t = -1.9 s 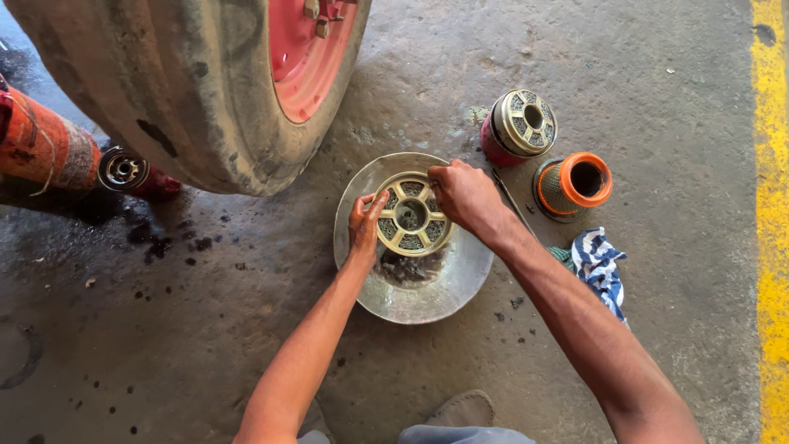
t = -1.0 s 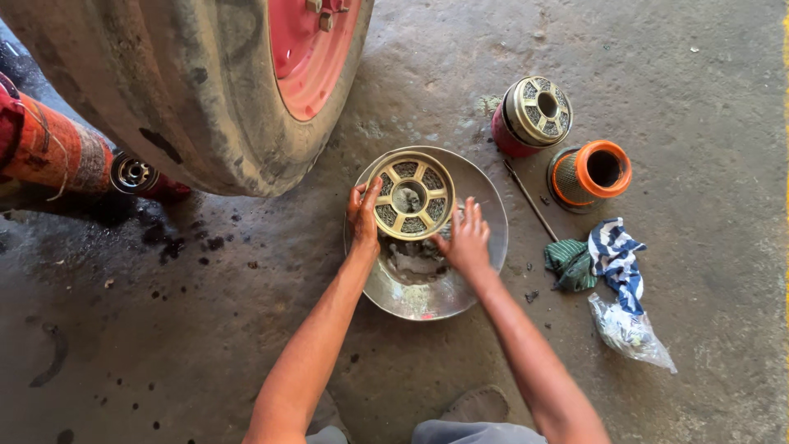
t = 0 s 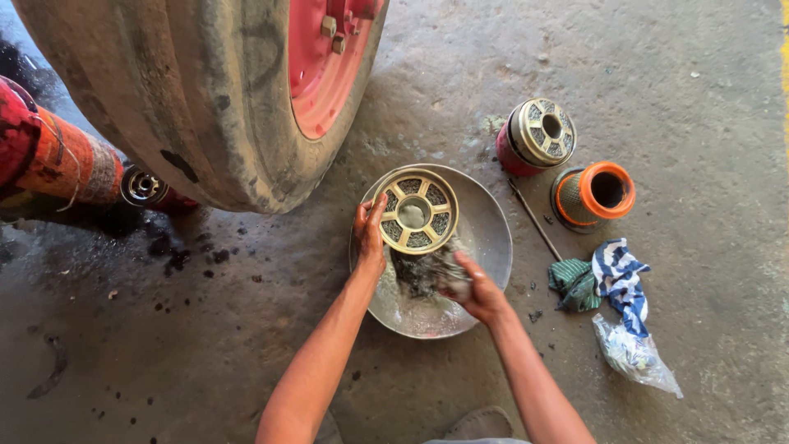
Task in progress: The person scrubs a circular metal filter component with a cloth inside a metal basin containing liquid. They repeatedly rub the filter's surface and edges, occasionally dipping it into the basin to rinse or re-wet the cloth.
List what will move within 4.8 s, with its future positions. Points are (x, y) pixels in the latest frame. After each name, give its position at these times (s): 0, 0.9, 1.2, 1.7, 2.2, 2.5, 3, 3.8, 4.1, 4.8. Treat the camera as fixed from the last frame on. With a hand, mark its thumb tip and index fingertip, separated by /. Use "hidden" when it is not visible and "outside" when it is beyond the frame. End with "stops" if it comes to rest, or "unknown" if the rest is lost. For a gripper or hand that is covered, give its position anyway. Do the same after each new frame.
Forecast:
round brass-colored mesh filter: (414, 212) (432, 230) (435, 231) (423, 214) (420, 211) (420, 211) (421, 213) (423, 213) (420, 209) (419, 203)
wet gray striped cloth: (441, 274) (432, 177) (430, 176) (426, 270) (426, 270) (428, 273) (463, 197) (445, 176) (482, 202) (431, 264)
left hand: (382, 198)/(381, 201) (404, 207)/(404, 215) (408, 208)/(406, 217) (392, 196)/(391, 201) (389, 195)/(388, 199) (388, 195)/(385, 200) (393, 196)/(386, 200) (395, 196)/(388, 196) (387, 193)/(384, 190) (384, 190)/(386, 191)
right hand: (461, 258)/(446, 254) (431, 178)/(436, 175) (427, 177)/(433, 178) (448, 250)/(460, 217) (448, 242)/(455, 219) (430, 267)/(430, 249) (452, 206)/(447, 196) (443, 177)/(447, 178) (470, 199)/(478, 193) (438, 244)/(447, 220)

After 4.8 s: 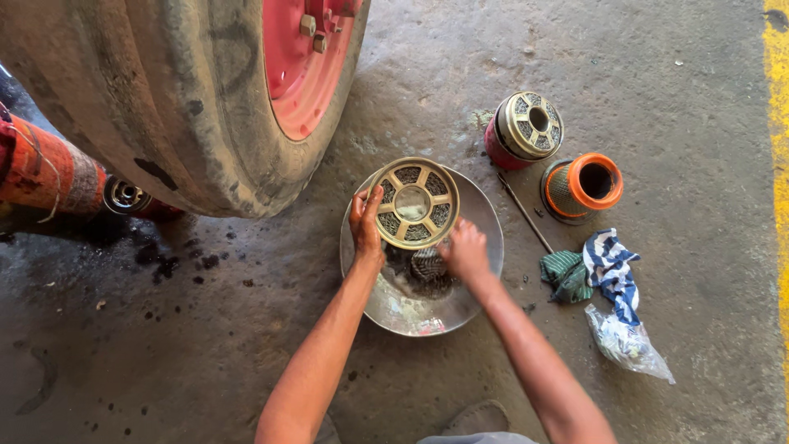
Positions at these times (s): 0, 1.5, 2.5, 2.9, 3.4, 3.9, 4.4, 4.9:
round brass-colored mesh filter: (413, 203) (428, 240) (418, 211) (420, 209) (414, 207) (425, 235) (425, 240) (413, 209)
wet gray striped cloth: (427, 264) (405, 206) (420, 277) (415, 273) (446, 265) (398, 214) (407, 203) (411, 266)
left hand: (377, 191)/(379, 192) (402, 206)/(411, 205) (386, 192)/(380, 189) (389, 190)/(382, 187) (383, 190)/(379, 192) (399, 206)/(399, 203) (401, 204)/(399, 200) (388, 191)/(376, 193)
right hand: (433, 243)/(442, 220) (411, 208)/(413, 206) (440, 276)/(430, 254) (419, 279)/(421, 256) (443, 244)/(436, 238) (408, 217)/(399, 211) (414, 211)/(409, 202) (435, 255)/(455, 229)

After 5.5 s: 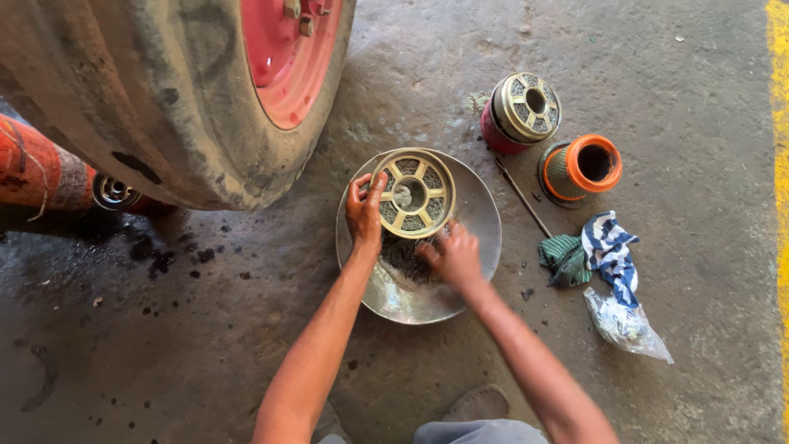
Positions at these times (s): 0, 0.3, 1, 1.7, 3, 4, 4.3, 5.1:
round brass-colored mesh filter: (411, 194) (411, 196) (412, 194) (411, 195) (403, 190) (389, 202) (383, 197) (404, 198)
wet gray striped cloth: (408, 257) (425, 265) (408, 214) (418, 201) (425, 269) hidden hidden (422, 262)
left hand: (382, 177)/(373, 178) (380, 180)/(372, 181) (384, 177)/(378, 181) (384, 179)/(378, 182) (372, 173)/(364, 174) (368, 181)/(366, 177) (356, 182)/(358, 178) (370, 185)/(371, 190)
right hand: (421, 246)/(433, 221) (430, 260)/(431, 243) (414, 214)/(402, 207) (421, 200)/(420, 199) (432, 258)/(427, 246) (428, 193)/(429, 189) (419, 206)/(423, 199) (443, 255)/(439, 239)

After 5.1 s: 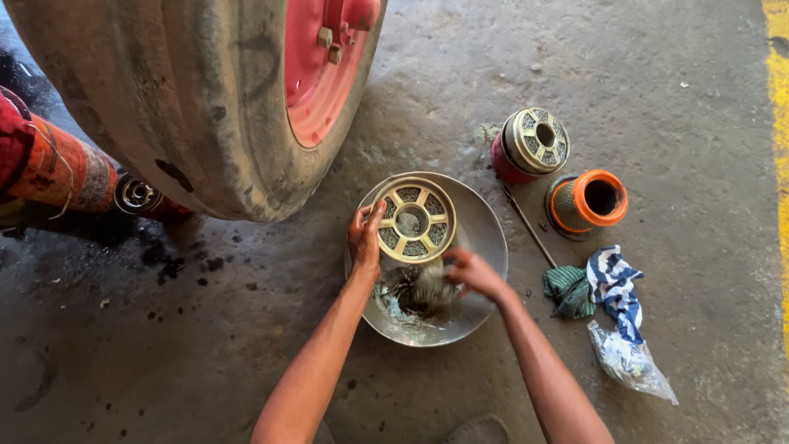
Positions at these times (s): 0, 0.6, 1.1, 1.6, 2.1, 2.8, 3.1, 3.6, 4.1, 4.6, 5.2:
round brass-colored mesh filter: (412, 221) (412, 223) (419, 232) (421, 237) (417, 236) (433, 241) (448, 220) (406, 227) (417, 228) (416, 220) (438, 253)
wet gray striped cloth: (429, 285) (451, 274) (456, 230) (444, 205) (490, 207) (442, 282) (442, 282) (442, 282) (418, 283) (438, 253) (490, 244)
left hand: (380, 206)/(380, 211) (383, 208)/(378, 210) (392, 215)/(386, 218) (395, 217)/(390, 222) (389, 215)/(388, 219) (394, 212)/(397, 204) (423, 224)/(426, 216) (356, 212)/(375, 205) (369, 210)/(389, 206) (386, 215)/(396, 210) (419, 219)/(432, 218)
right hand: (447, 278)/(443, 261) (461, 268)/(455, 257) (457, 220)/(444, 203) (446, 191)/(448, 185) (479, 197)/(482, 193) (476, 239)/(453, 227) (485, 235)/(467, 223) (433, 283)/(439, 256) (421, 287)/(427, 264) (419, 267)/(428, 241) (463, 216)/(449, 223)

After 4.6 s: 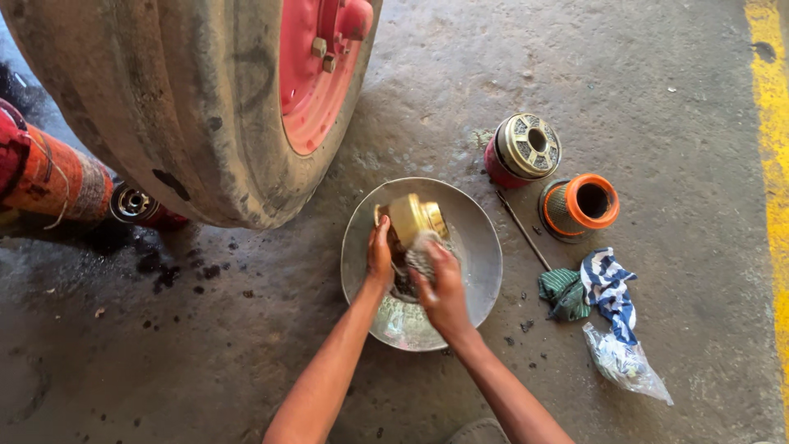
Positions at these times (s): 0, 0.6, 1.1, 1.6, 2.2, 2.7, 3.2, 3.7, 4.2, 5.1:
round brass-colored mesh filter: (413, 224) (435, 258) (416, 245) (422, 252) (433, 239) (432, 216) (404, 234) (410, 228) (412, 235) (418, 237)
wet gray striped cloth: (423, 255) (482, 247) (546, 234) (449, 223) (476, 230) (477, 279) (467, 262) (446, 282) (440, 294) (384, 219)
left hand: (382, 220)/(393, 215) (415, 223)/(428, 223) (367, 222)/(396, 220) (385, 222)/(415, 221) (412, 211)/(419, 210) (406, 194)/(416, 194) (403, 222)/(400, 212) (429, 262)/(442, 233) (423, 269)/(443, 244) (406, 221)/(412, 211)
right hand: (415, 272)/(424, 246) (459, 221)/(445, 228) (467, 237)/(464, 226) (431, 233)/(428, 218) (463, 228)/(467, 216) (456, 259)/(448, 242) (458, 239)/(459, 228) (450, 272)/(450, 255) (445, 293)/(439, 276) (413, 193)/(412, 190)

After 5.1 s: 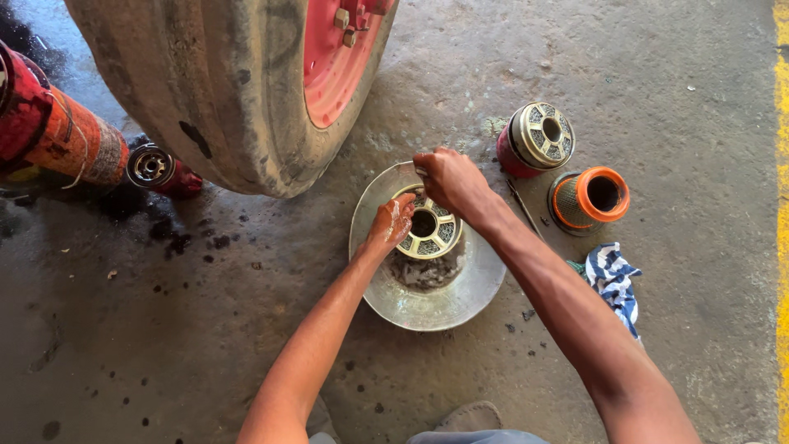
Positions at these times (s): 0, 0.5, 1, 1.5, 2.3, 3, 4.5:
round brass-colored mesh filter: (424, 223) (427, 228) (424, 224) (432, 198) (433, 207) (446, 242) (421, 209)
wet gray striped cloth: (422, 171) (423, 166) (488, 240) (426, 262) (452, 281) (428, 199) (419, 277)
left hand: (413, 207)/(419, 197) (409, 203)/(411, 192) (400, 215)/(398, 215) (401, 190)/(402, 188) (402, 191)/(405, 197) (420, 207)/(426, 203) (394, 188)/(391, 185)
right hand: (426, 175)/(425, 172) (430, 168)/(427, 169) (480, 247)/(483, 238) (434, 286)/(434, 258) (462, 261)/(446, 257) (430, 198)/(434, 202) (436, 280)/(438, 260)

